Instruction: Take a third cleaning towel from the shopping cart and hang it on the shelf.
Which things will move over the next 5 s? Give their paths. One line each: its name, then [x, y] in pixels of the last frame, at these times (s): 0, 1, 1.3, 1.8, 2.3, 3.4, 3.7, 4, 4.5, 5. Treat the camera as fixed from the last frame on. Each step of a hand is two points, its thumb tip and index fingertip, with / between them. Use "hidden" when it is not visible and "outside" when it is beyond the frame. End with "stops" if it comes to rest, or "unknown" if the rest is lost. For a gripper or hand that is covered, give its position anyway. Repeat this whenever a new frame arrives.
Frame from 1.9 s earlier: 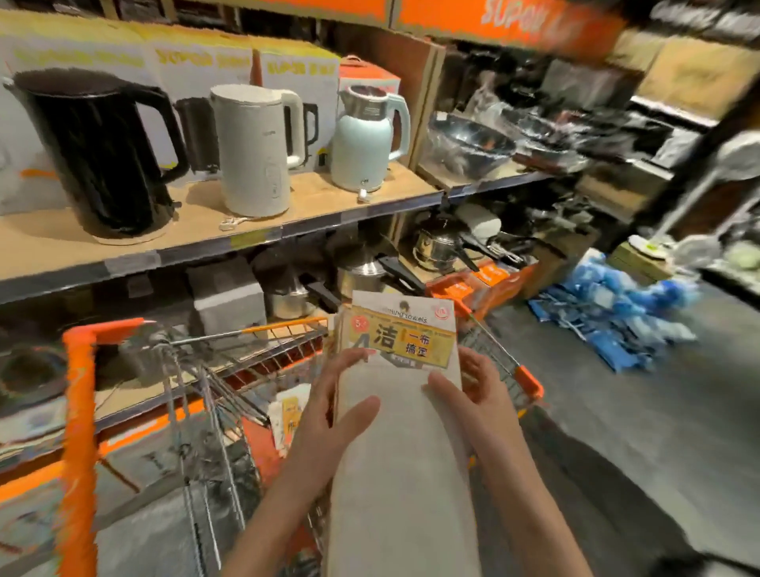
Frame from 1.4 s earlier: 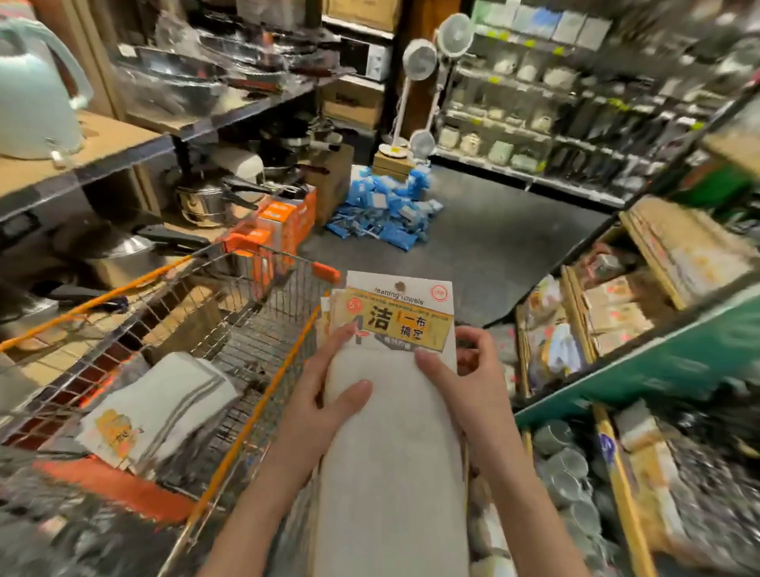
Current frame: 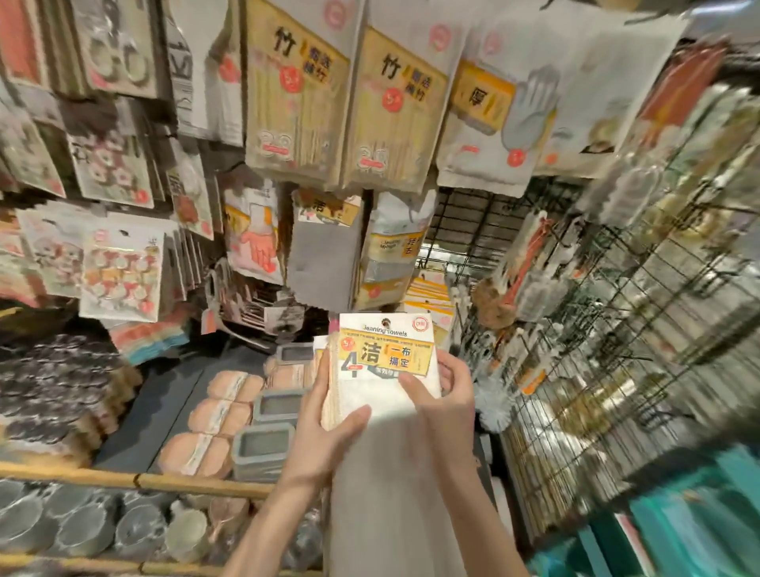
long white cleaning towel pack: [386, 450] [459, 404] [439, 389] [429, 376] [425, 362] hidden hidden hidden hidden hidden
long white cleaning towel pack: hidden [405, 381] [386, 371] [383, 366] [388, 365] [422, 375] [424, 380] [431, 397] [428, 373] [424, 365]
long white cleaning towel pack: hidden hidden hidden hidden hidden hidden [397, 352] [394, 360] [382, 364] [386, 362]
left hand: [378, 413]/[346, 353] [389, 344]/[382, 318] [369, 335]/[362, 308] [368, 334]/[362, 307] [366, 331]/[366, 306] [418, 334]/[390, 306] [399, 330]/[385, 304] [375, 334]/[367, 303] [355, 339]/[348, 309] [364, 338]/[355, 308]
right hand: [400, 379]/[423, 352] [473, 343]/[471, 337] [452, 341]/[451, 335] [441, 336]/[447, 333] [442, 328]/[452, 330] [431, 328]/[443, 318] [444, 328]/[456, 318] [455, 347]/[460, 337] [447, 342]/[456, 337] [445, 335]/[452, 328]

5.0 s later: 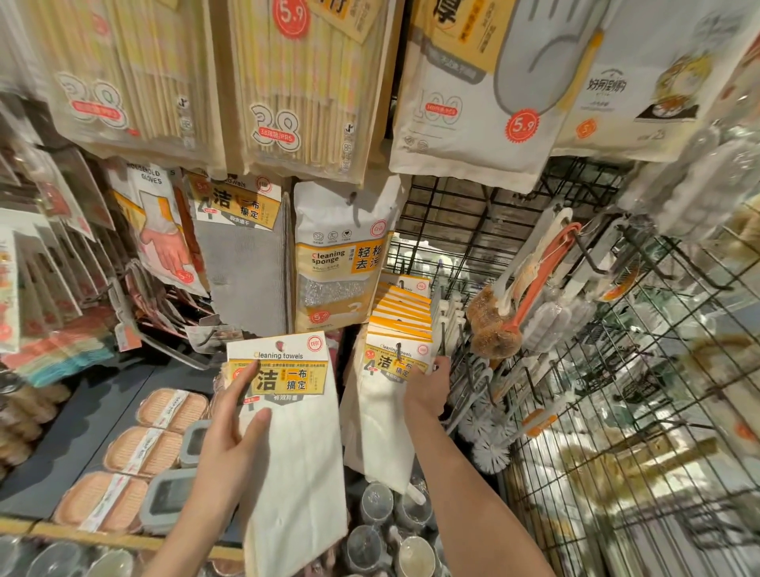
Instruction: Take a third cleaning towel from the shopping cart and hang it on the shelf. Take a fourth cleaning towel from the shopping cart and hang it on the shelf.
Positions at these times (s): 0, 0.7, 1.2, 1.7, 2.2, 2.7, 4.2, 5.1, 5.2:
long white cleaning towel pack: [387, 410] [403, 409] hidden hidden hidden hidden hidden hidden hidden
long white cleaning towel pack: [293, 452] [339, 469] [381, 456] [385, 428] [386, 398] [369, 411] hidden hidden hidden
left hand: [270, 407]/[260, 359] [320, 416]/[313, 372] [370, 403]/[376, 363] [367, 394]/[377, 352] [368, 386]/[384, 351] [327, 424]/[323, 387] unknown
right hand: [418, 371]/[430, 360] [419, 376]/[422, 369] [420, 397]/[421, 364] [421, 384]/[418, 351] [415, 378]/[418, 335] [365, 410]/[362, 383] unknown

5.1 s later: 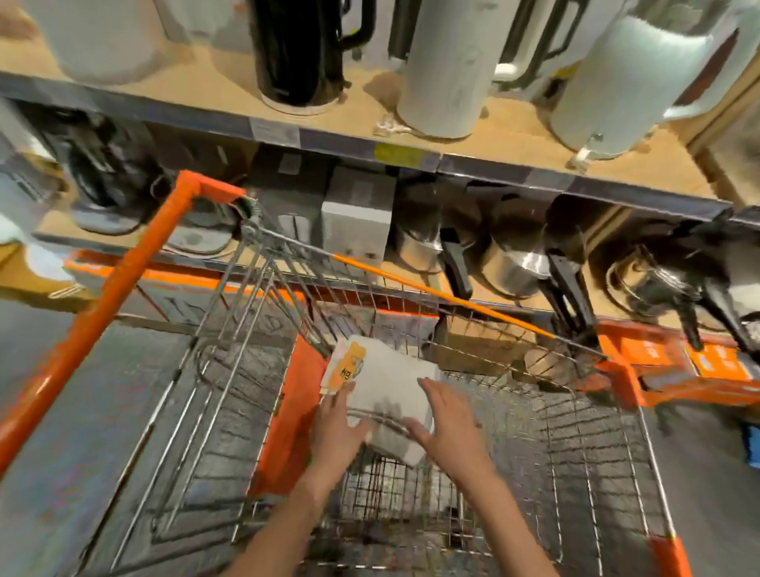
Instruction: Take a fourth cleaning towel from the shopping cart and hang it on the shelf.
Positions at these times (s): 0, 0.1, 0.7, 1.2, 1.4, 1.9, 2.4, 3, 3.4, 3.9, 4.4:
grey-edged cleaning towel pack: [382, 388] [382, 388] [381, 399] [385, 412] [386, 410] [385, 413] [387, 415] [388, 420] [387, 410] [386, 332] [463, 167]
left hand: [370, 418]/[360, 384] [365, 409]/[350, 380] [355, 398]/[316, 409] [358, 402]/[318, 410] [359, 406]/[321, 410] [362, 409]/[319, 413] [364, 412]/[320, 415] [366, 415]/[318, 417] [369, 406]/[320, 399] [380, 322]/[321, 296] [419, 137]/outside
right hand: [401, 411]/[419, 371] [396, 399]/[408, 363] [351, 370]/[360, 335] [354, 401]/[356, 356] [353, 371]/[363, 336] [354, 382]/[355, 349] [357, 387]/[355, 362] [352, 395]/[348, 357] [359, 381]/[357, 350] [388, 309]/[398, 272] [477, 60]/outside

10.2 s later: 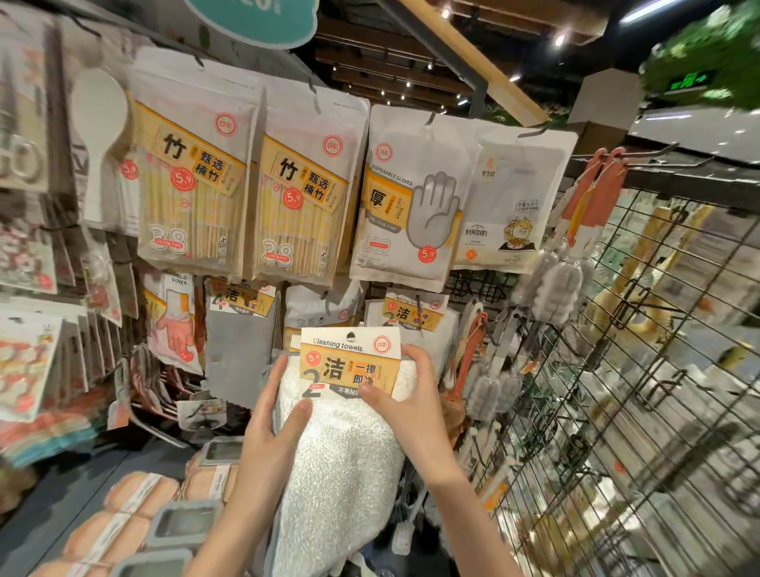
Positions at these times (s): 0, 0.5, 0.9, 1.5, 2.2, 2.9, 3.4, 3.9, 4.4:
grey-edged cleaning towel pack: [342, 450] [331, 461] [378, 402] [403, 356] [392, 319] [392, 319] [392, 319] [392, 319] hidden
grey-edged cleaning towel pack: hidden hidden [291, 445] [302, 411] [319, 413] [312, 447] [321, 440] [338, 423] [389, 387]
left hand: [311, 395]/[288, 349] [313, 392]/[314, 375] [298, 392]/[295, 373] [288, 380]/[284, 362] [301, 388]/[299, 359] [303, 397]/[267, 346] [304, 390]/[283, 349] [288, 377]/[284, 343] [289, 376]/[291, 344]
right hand: [362, 387]/[387, 351] [395, 369]/[420, 346] [426, 353]/[452, 330] [428, 332]/[445, 315] [413, 331]/[421, 315] [337, 388]/[364, 357] [365, 375]/[383, 351] [380, 364]/[397, 334] [424, 347]/[445, 318]

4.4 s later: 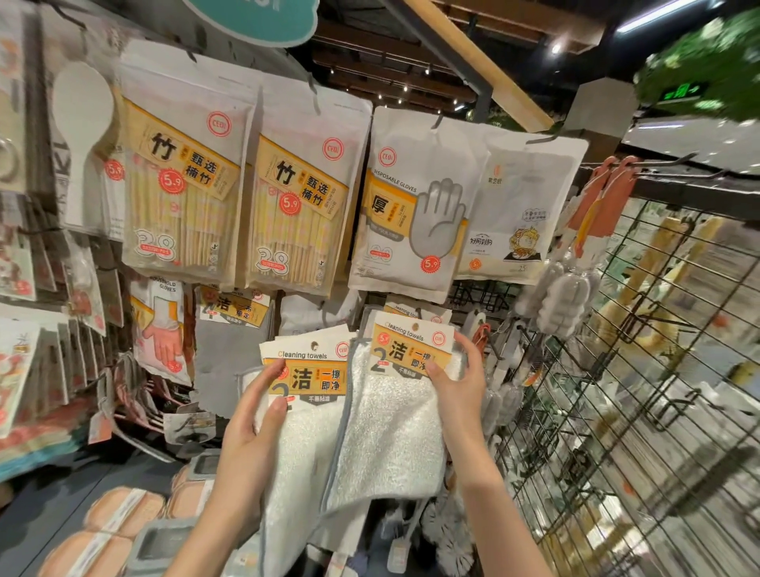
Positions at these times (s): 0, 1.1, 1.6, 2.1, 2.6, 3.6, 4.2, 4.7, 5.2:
grey-edged cleaning towel pack: [394, 414] [413, 374] [425, 350] [425, 350] [425, 350] [425, 350] hidden hidden hidden
grey-edged cleaning towel pack: [299, 446] [317, 434] [331, 448] [335, 471] [344, 478] [390, 434] [404, 404] [410, 376] [411, 365]
grey-edged cleaning towel pack: hidden hidden hidden hidden hidden [300, 450] [309, 433] [309, 427] [317, 434]
left hand: [284, 396]/[286, 360] [289, 396]/[286, 356] [307, 407]/[302, 363] [311, 419]/[290, 367] [322, 424]/[297, 368] [305, 413]/[289, 366] [291, 409]/[277, 365] [287, 401]/[276, 360] [295, 404]/[282, 361]
right hand: [427, 362]/[449, 332] [434, 335]/[447, 319] [400, 346]/[407, 328] [352, 391]/[376, 358] [378, 392]/[407, 376] [424, 363]/[454, 342] [438, 350]/[456, 337] [433, 330]/[448, 321] [431, 341]/[452, 321]

